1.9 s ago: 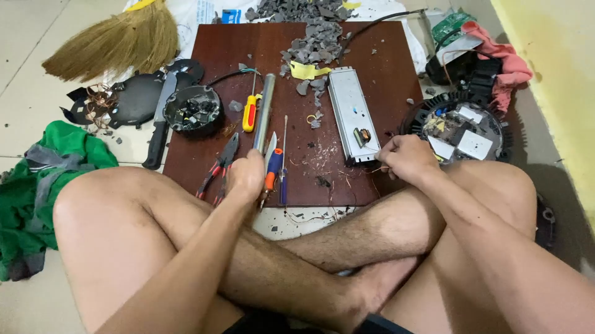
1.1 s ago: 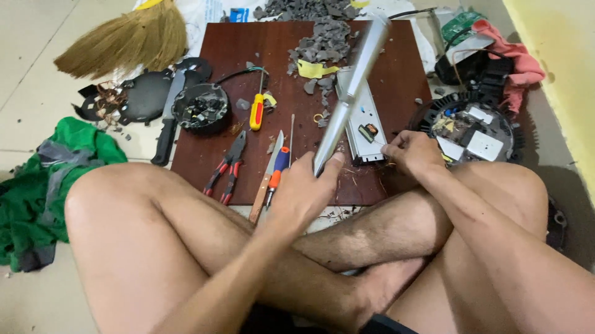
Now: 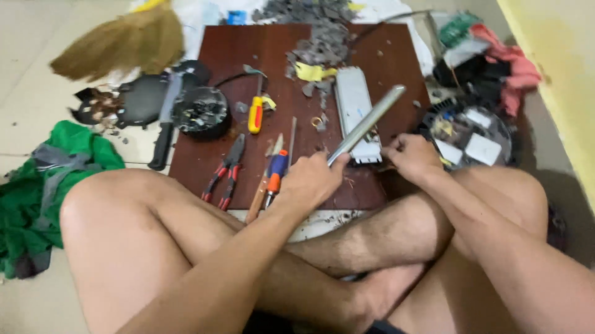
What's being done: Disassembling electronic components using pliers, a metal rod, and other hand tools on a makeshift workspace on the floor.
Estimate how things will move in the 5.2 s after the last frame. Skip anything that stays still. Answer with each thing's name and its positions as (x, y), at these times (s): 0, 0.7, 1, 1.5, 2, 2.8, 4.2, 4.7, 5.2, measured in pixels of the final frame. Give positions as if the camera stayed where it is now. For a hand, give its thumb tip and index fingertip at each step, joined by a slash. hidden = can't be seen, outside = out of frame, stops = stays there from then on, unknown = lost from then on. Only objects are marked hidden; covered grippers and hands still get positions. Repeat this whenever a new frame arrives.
shiny metal rod: (358, 133) (326, 95) (286, 134) (271, 152) (271, 152) (281, 142) (337, 150) (336, 137) (352, 137)
small copper-wound transformer: (365, 136) (365, 136) (361, 147) (312, 147) (323, 156) (362, 143) stops
thin copper wire strand: (376, 169) (375, 171) (373, 179) (352, 176) (348, 176) (380, 175) (372, 183) (372, 183) (363, 184)
left hand: (344, 156)/(326, 164) (323, 128)/(305, 141) (280, 158)/(261, 163) (325, 153)/(316, 138) (331, 166)/(320, 150) (282, 182)/(254, 175) (329, 187)/(312, 198) (325, 173)/(308, 183) (340, 174)/(324, 184)
right hand: (384, 148)/(389, 152) (381, 148)/(385, 152) (377, 145)/(374, 151) (340, 145)/(338, 153) (342, 132)/(344, 139) (384, 131)/(382, 139) (366, 152)/(374, 145) (366, 153)/(377, 153) (363, 155)/(370, 156)

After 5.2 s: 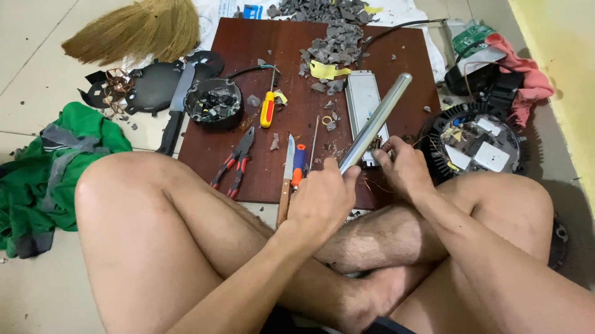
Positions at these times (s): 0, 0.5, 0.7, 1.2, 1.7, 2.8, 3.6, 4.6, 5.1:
shiny metal rod: (368, 135) (365, 146) (371, 145) (380, 139) (368, 123) (320, 140) (315, 148) stops
small copper-wound transformer: (375, 145) (375, 150) (379, 151) (376, 152) (374, 154) (357, 149) hidden hidden hidden
thin copper wire strand: (372, 184) (372, 185) (374, 187) (374, 186) (375, 185) (370, 186) (380, 179) (371, 184) (541, 21)
left hand: (355, 170)/(336, 180) (354, 183)/(334, 194) (357, 185)/(336, 197) (358, 189)/(339, 199) (357, 161)/(340, 175) (303, 177)/(292, 164) (319, 189)/(317, 177) (315, 203)/(315, 191) (378, 161)/(341, 141)
right hand: (374, 155)/(380, 157) (374, 159)/(383, 161) (374, 163)/(382, 162) (384, 160)/(387, 163) (384, 161)/(386, 161) (367, 152)/(366, 152) (381, 159)/(376, 158) (389, 127)/(389, 138) (501, 72)/(501, 91)

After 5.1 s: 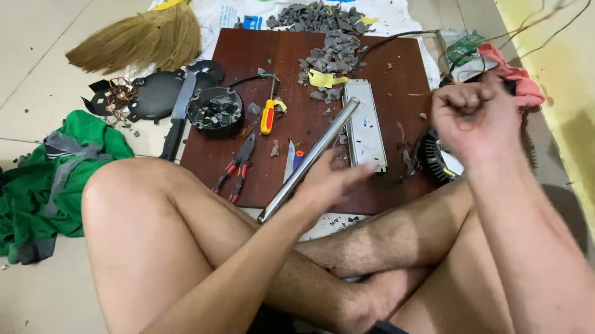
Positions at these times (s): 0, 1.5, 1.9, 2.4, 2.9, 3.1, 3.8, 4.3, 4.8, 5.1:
small copper-wound transformer: hidden (321, 194) (329, 192) (323, 193) (325, 171) (327, 175) (325, 175) (326, 182) stops
thin copper wire strand: (525, 32) hidden (34, 51) (134, 126) stops
left hand: (375, 165)/(339, 147) (270, 132)/(261, 140) (104, 37)/(125, 60) (228, 121)/(221, 120) (325, 179)/(319, 170) (327, 183)/(322, 171) stops
right hand: (491, 80)/(491, 98) (342, 150)/(346, 145) (311, 202)/(320, 194) (321, 206)/(324, 198) (330, 180)/(334, 169) (336, 169)/(330, 176) (332, 177)/(326, 178) (336, 181)/(326, 180) (330, 189)/(331, 174) (334, 189)/(334, 172)

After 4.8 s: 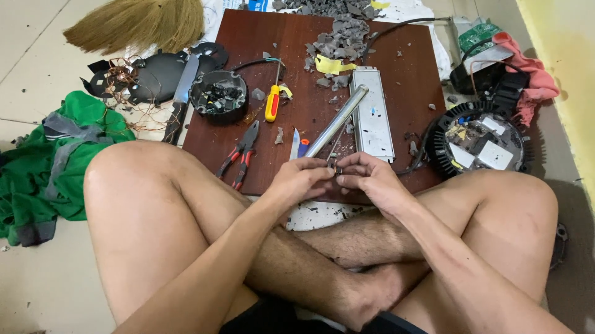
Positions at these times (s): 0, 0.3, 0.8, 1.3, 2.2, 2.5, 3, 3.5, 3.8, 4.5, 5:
small copper-wound transformer: (335, 170) (338, 171) (332, 170) (331, 174) (329, 177) stops
left hand: (334, 172)/(326, 163) (335, 174)/(329, 162) (331, 183)/(327, 157) (331, 189)/(330, 164) (331, 191)/(333, 167) (329, 183)/(333, 169) (328, 183)/(332, 169) (327, 185)/(332, 171) (330, 184)/(333, 171) (327, 185)/(331, 167) (323, 183)/(328, 167)
right hand: (338, 180)/(338, 164) (341, 181)/(341, 163) (336, 181)/(338, 162) (341, 175)/(338, 170) (332, 179)/(333, 168) (334, 176)/(334, 167) (336, 181)/(335, 170) (337, 183)/(335, 176) (342, 181)/(340, 176) (343, 169)/(343, 166) (339, 177)/(337, 169)

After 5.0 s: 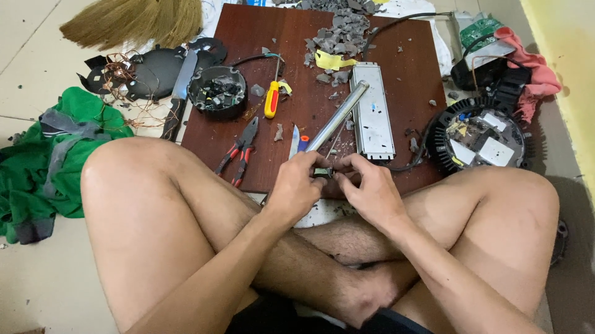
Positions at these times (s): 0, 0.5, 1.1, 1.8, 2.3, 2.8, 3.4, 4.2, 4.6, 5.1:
shiny metal rod: (318, 140) (318, 140) (318, 140) (318, 140) (318, 140) (382, 127) (370, 135) (356, 120) (354, 127) (362, 132)
small copper-wound transformer: (324, 173) (329, 170) (330, 168) (338, 168) (387, 132) (390, 135) (390, 135) (387, 130) (385, 127) (378, 133)
left hand: (323, 179)/(327, 163) (329, 181)/(328, 160) (329, 176)/(326, 163) (336, 184)/(334, 171) (308, 173)/(297, 160) (364, 161)/(341, 171) (352, 159)/(331, 168) (344, 149)/(323, 159) (343, 156)/(322, 167) (345, 162)/(324, 172)
right hand: (339, 173)/(336, 165) (341, 170)/(336, 161) (334, 173)/(330, 169) (348, 161)/(345, 158) (384, 135)/(388, 125) (402, 148)/(416, 134) (459, 139)/(464, 133) (413, 157)/(414, 149) (391, 131)/(392, 118) (388, 140)/(392, 128)

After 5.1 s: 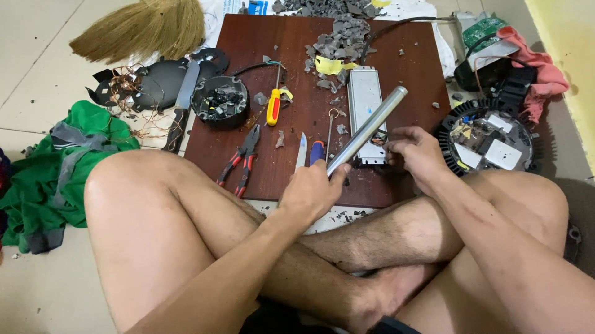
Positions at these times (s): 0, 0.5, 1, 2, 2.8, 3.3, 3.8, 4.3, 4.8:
shiny metal rod: (361, 138) (400, 96) (355, 127) (287, 130) (293, 142) stops
small copper-wound transformer: (379, 137) hidden hidden (387, 142) (335, 174) (340, 170) (337, 170) (337, 177) (341, 174)
left hand: (344, 168)/(324, 178) (364, 151)/(344, 144) (342, 152)/(321, 163) (281, 159)/(271, 156) (335, 180)/(330, 163) (337, 178)/(333, 163) (331, 174)/(330, 169) (327, 176)/(329, 178) (325, 173)/(325, 171)
right hand: (389, 145)/(393, 133) (431, 135)/(440, 128) (414, 153)/(407, 147) (401, 135)/(401, 143) (339, 172)/(341, 171) (348, 169)/(347, 169) (340, 162)/(340, 175) (339, 163)/(341, 174) (347, 158)/(349, 166)

